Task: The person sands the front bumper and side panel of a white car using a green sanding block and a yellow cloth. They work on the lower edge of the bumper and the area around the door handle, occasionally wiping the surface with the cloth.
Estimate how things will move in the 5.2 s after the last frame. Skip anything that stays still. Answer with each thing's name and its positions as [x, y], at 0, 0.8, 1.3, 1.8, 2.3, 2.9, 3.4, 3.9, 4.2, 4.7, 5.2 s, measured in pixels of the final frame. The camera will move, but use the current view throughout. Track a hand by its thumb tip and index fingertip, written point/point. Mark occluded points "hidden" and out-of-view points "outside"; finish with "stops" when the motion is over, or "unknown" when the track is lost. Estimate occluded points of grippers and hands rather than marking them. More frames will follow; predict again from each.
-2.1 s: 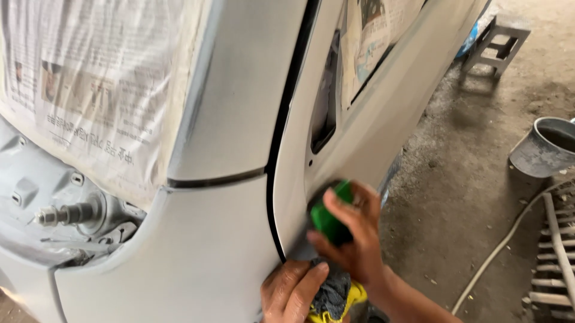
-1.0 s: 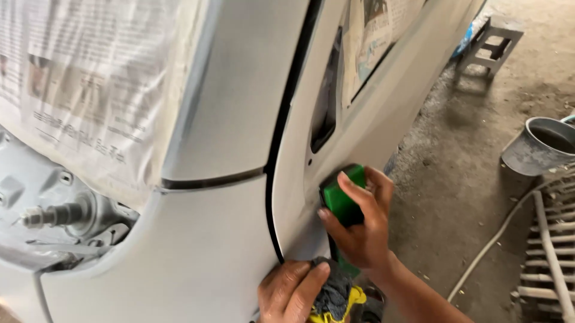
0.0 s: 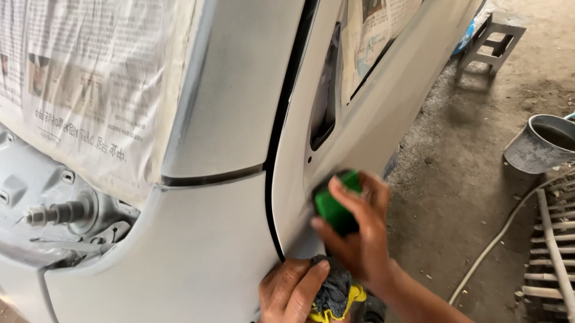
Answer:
green sanding block: [339, 205] [380, 241] [382, 252] [350, 244] [335, 214] [326, 218] [329, 211] [355, 252] [385, 275] [404, 277] [402, 279]
yellow and gray cloth: [335, 293] [310, 258] [323, 225] [293, 259] [308, 283] [307, 278] [307, 272] [284, 225] [318, 248] [269, 272] [320, 263]
left hand: [348, 300]/[322, 263] [325, 254]/[323, 243] [320, 232]/[329, 211] [297, 254]/[300, 243] [306, 270]/[308, 263] [310, 271]/[309, 253] [308, 264]/[308, 252] [283, 229]/[283, 203] [318, 256]/[315, 251] [265, 276]/[259, 278] [317, 263]/[311, 246]
right hand: [317, 214]/[339, 178] [365, 217]/[386, 182] [371, 229]/[381, 193] [325, 231]/[337, 193] [306, 220]/[331, 187] [304, 211]/[328, 179] [301, 207]/[332, 172] [342, 231]/[366, 192] [373, 252]/[384, 218] [388, 261]/[392, 229] [375, 258]/[378, 222]

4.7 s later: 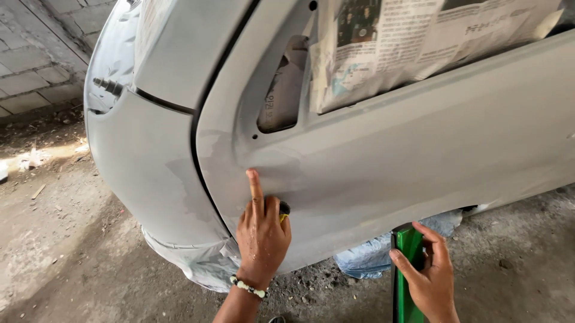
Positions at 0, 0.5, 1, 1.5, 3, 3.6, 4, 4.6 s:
green sanding block: [407, 274] [401, 269] [425, 239] [493, 191] [518, 83] [500, 81] [488, 94] [492, 89]
yellow and gray cloth: [281, 211] [326, 219] [412, 203] [486, 159] [461, 145] [455, 152] [465, 152] hidden
left hand: [277, 212]/[271, 211] [324, 219]/[324, 202] [426, 197]/[422, 192] [510, 153]/[506, 139] [465, 145]/[475, 129] [463, 148]/[469, 133] [470, 147]/[472, 131] [459, 151]/[460, 145]
right hand: [397, 252]/[415, 227] [381, 239]/[400, 210] [431, 211]/[444, 189] [496, 176]/[507, 152] [494, 83]/[532, 58] [482, 83]/[520, 59] [471, 99]/[507, 75] [473, 97]/[509, 71]

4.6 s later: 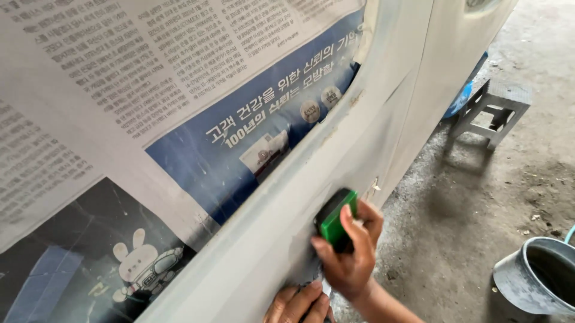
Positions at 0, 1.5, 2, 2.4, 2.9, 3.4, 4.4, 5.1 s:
green sanding block: [337, 223] [358, 190] [353, 191] [344, 214] [350, 182] [336, 207] [337, 218] [395, 211]
yellow and gray cloth: hidden [321, 316] [316, 307] [316, 312] [320, 319] [318, 316] [319, 316] [320, 273]
left hand: [325, 300]/[322, 297] [331, 305]/[327, 306] [334, 312]/[325, 306] [333, 309]/[323, 299] [325, 303]/[318, 298] [325, 299]/[315, 289] [322, 290]/[316, 282] [322, 262]/[323, 255]
right hand: [321, 230]/[347, 202] [329, 215]/[355, 194] [328, 214]/[352, 194] [324, 221]/[348, 200] [323, 205]/[350, 183] [313, 221]/[336, 198] [318, 224]/[339, 201] [387, 201]/[420, 173]

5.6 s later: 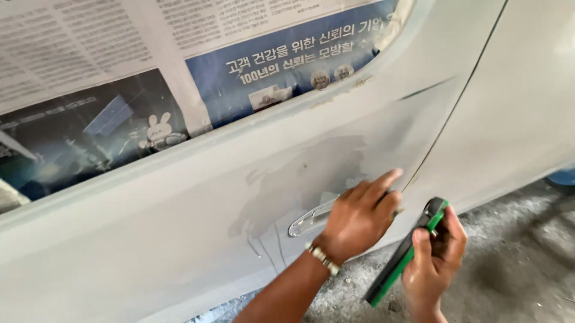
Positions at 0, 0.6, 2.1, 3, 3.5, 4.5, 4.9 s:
green sanding block: [406, 252] [375, 258] [314, 176] [314, 180] [363, 217] [368, 274] [350, 290]
yellow and gray cloth: [392, 208] [325, 201] [283, 229] [281, 228] [298, 184] [310, 236] [314, 253]
left hand: [388, 207]/[390, 194] [324, 202]/[316, 191] [291, 227]/[284, 208] [285, 225]/[279, 208] [314, 186]/[316, 172] [331, 203]/[335, 167] [314, 260]/[311, 233]
right hand: [421, 231]/[446, 211] [369, 237]/[383, 210] [300, 186]/[317, 162] [298, 190]/[315, 163] [345, 222]/[368, 199] [365, 254]/[375, 227] [349, 257]/[352, 237]

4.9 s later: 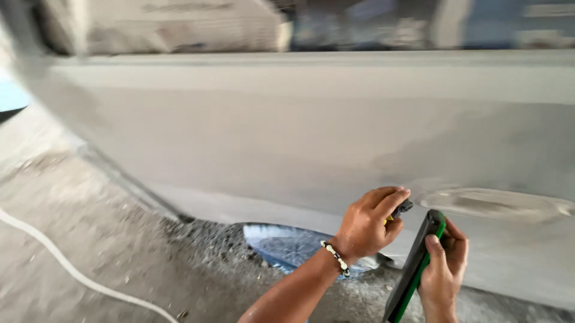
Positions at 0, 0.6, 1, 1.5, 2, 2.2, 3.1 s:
green sanding block: [413, 267] [225, 280] [184, 297] [130, 267] [133, 227] [135, 219] [121, 243]
yellow and gray cloth: [398, 210] [186, 261] [114, 264] [82, 226] [73, 173] [72, 153] hidden
left hand: [394, 217]/[404, 189] [194, 257]/[181, 247] [113, 257]/[114, 252] [83, 217]/[84, 219] [76, 167]/[77, 161] [80, 154]/[76, 139] [132, 150]/[151, 140]
right hand: [428, 237]/[440, 221] [214, 237]/[214, 236] [154, 256]/[150, 264] [105, 235]/[94, 244] [113, 193]/[113, 195] [128, 175]/[128, 178] [154, 212]/[161, 209]

